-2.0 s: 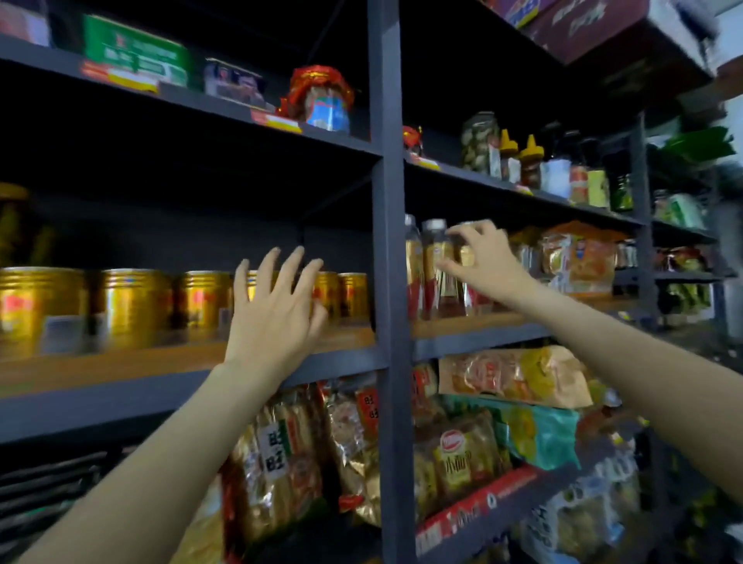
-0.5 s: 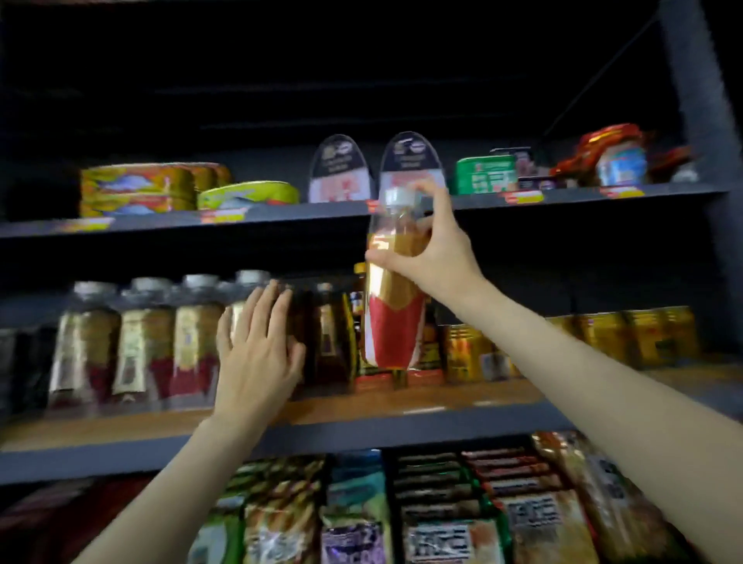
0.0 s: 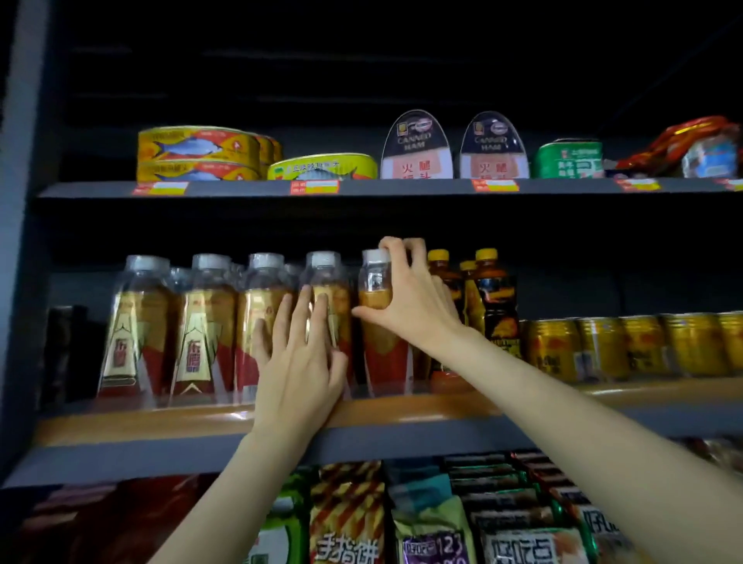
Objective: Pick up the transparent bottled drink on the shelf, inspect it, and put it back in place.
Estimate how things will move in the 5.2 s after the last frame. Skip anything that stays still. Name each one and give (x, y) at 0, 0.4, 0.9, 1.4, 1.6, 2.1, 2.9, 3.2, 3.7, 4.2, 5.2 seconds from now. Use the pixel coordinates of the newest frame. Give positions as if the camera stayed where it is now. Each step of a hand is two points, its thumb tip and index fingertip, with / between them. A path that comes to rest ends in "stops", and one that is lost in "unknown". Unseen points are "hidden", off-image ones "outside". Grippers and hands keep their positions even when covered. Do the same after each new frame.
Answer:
clear drink bottle with gold-red label: (384, 323) (386, 320) (391, 331) (401, 315) (401, 315) (401, 315) (401, 315) (401, 315) (401, 315) hidden hidden
clear drink bottle with gold-red label: outside outside outside outside outside outside outside outside (700, 225) (389, 313) (387, 319)
left hand: (333, 347)/(318, 297) (336, 350)/(319, 301) (335, 350)/(320, 301) (356, 355)/(348, 318) (503, 349)/(486, 308) outside outside outside (494, 351)/(467, 300) (350, 352)/(327, 300) (353, 360)/(331, 305)
right hand: (350, 308)/(377, 243) (384, 321)/(376, 241) (399, 312)/(375, 253) (515, 320)/(514, 275) (688, 328)/(687, 290) outside outside outside (646, 270)/(725, 181) (364, 338)/(407, 256) (398, 348)/(391, 282)

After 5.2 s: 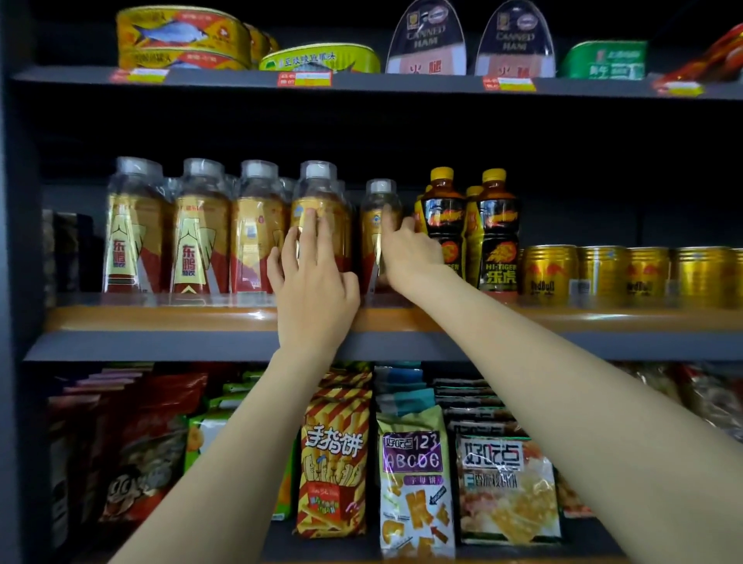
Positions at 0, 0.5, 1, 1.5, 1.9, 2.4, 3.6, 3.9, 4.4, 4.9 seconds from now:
clear drink bottle with gold-red label: (380, 237) (431, 243) hidden hidden hidden hidden hidden hidden hidden hidden
clear drink bottle with gold-red label: outside outside outside outside outside (715, 149) (366, 236) (369, 233) (380, 275) (380, 275)
clear drink bottle with gold-red label: (319, 227) (319, 227) (319, 227) (319, 227) (319, 227) (319, 227) (319, 227) (319, 227) (319, 227) (368, 188)
left hand: (341, 272)/(321, 218) (544, 277)/(527, 228) outside outside outside (509, 259)/(489, 204) (311, 259)/(309, 211) (296, 261)/(292, 209) (244, 270)/(232, 230) (240, 264)/(231, 225)
right hand: (390, 269)/(388, 201) (731, 288)/outside outside outside outside (640, 196)/outside (351, 284)/(372, 188) (355, 281)/(376, 184) (278, 223)/(320, 140) (351, 164)/(442, 102)

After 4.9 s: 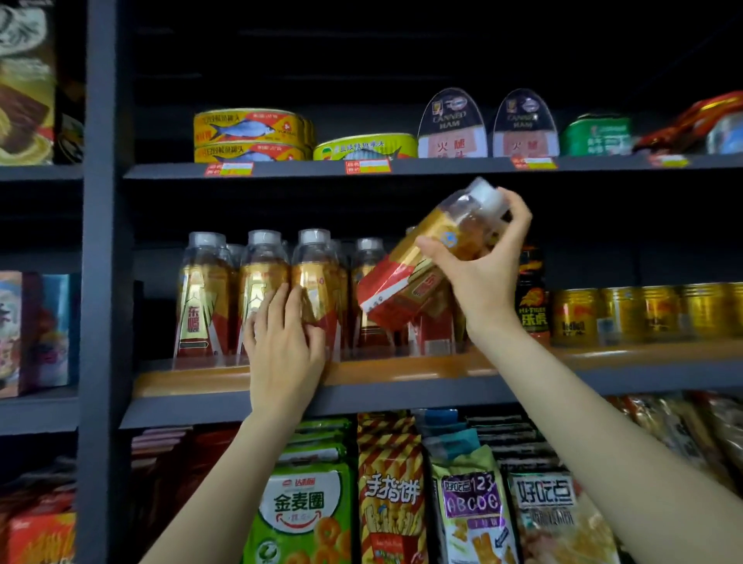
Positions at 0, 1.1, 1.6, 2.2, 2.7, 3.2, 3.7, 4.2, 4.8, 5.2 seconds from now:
clear drink bottle with gold-red label: (430, 256) (474, 255) (463, 254) (500, 265) (512, 268) (495, 280) outside outside outside hidden
left hand: (311, 324)/(296, 288) (433, 304)/(397, 229) (445, 317)/(414, 249) (472, 310)/(421, 247) (452, 317)/(430, 270) (457, 361)/(450, 284) (678, 310)/(697, 290) outside outside/(717, 283) (732, 309)/(713, 276)
right hand: (419, 239)/(494, 189) (517, 233)/(537, 218) (491, 234)/(492, 223) (540, 239)/(520, 240) (548, 263)/(549, 235) (511, 305)/(539, 203) outside outside outside outside

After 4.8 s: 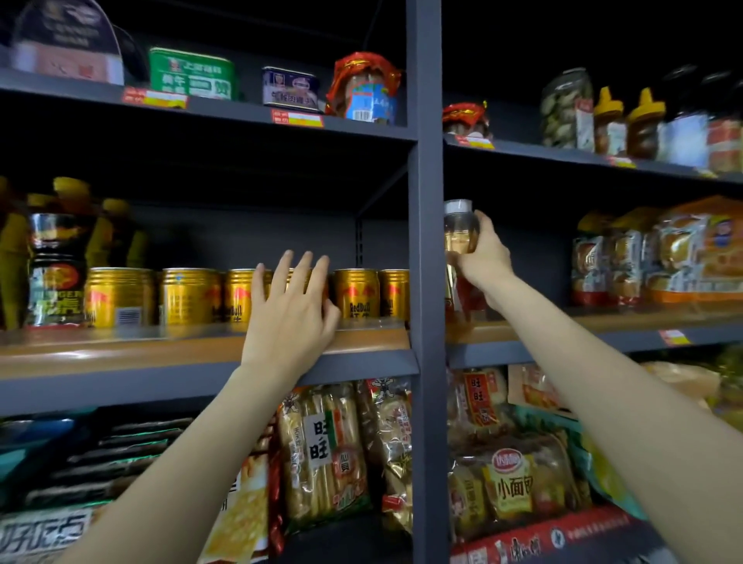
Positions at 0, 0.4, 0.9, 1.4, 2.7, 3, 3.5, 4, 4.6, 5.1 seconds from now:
clear drink bottle with gold-red label: outside outside outside outside outside outside outside outside outside (452, 219)
left hand: (328, 298)/(317, 267) (238, 295)/(247, 255) outside outside outside outside outside outside outside (326, 293)/(335, 267)
right hand: (447, 251)/(475, 209) (354, 205)/(372, 163) outside outside outside outside outside outside outside (425, 197)/(504, 155)

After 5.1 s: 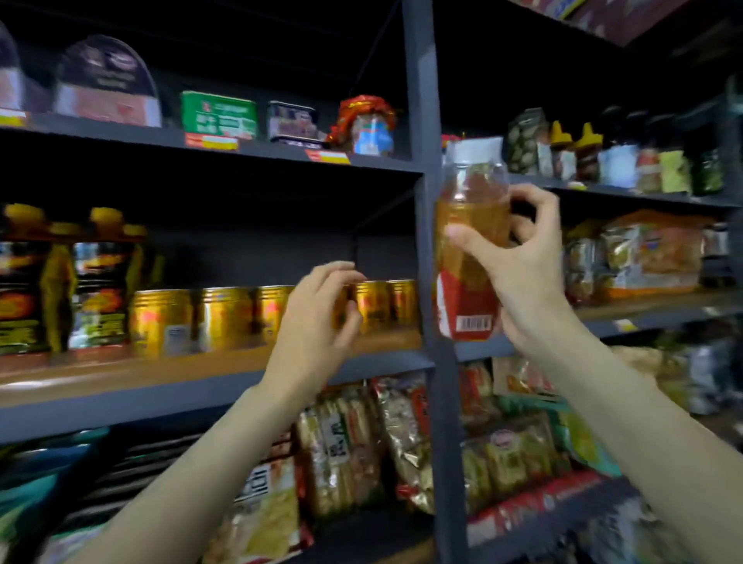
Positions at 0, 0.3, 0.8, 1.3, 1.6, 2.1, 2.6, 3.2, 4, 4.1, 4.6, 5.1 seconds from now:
clear drink bottle with gold-red label: (471, 241) (526, 227) (486, 268) stops
left hand: (357, 303)/(361, 280) (381, 302)/(363, 280) (381, 305)/(364, 289) (221, 295)/(226, 273) outside outside outside outside outside outside outside outside
right hand: (446, 224)/(502, 191) (511, 211)/(556, 196) (474, 253)/(498, 243) (326, 243)/(338, 212) outside outside outside outside outside outside outside outside

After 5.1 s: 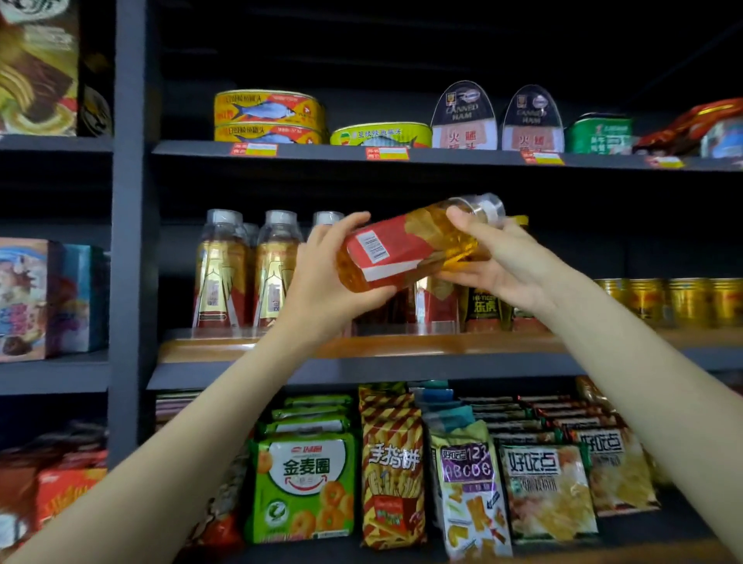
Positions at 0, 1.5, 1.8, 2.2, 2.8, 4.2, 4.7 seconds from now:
clear drink bottle with gold-red label: (416, 244) (465, 249) (494, 258) (549, 281) outside outside outside
left hand: (400, 287)/(369, 213) (431, 311)/(421, 244) (464, 339)/(448, 262) (477, 335)/(516, 294) outside outside outside
right hand: (443, 215)/(457, 209) (475, 246)/(481, 217) (496, 274)/(508, 216) (601, 236)/(550, 248) outside outside outside

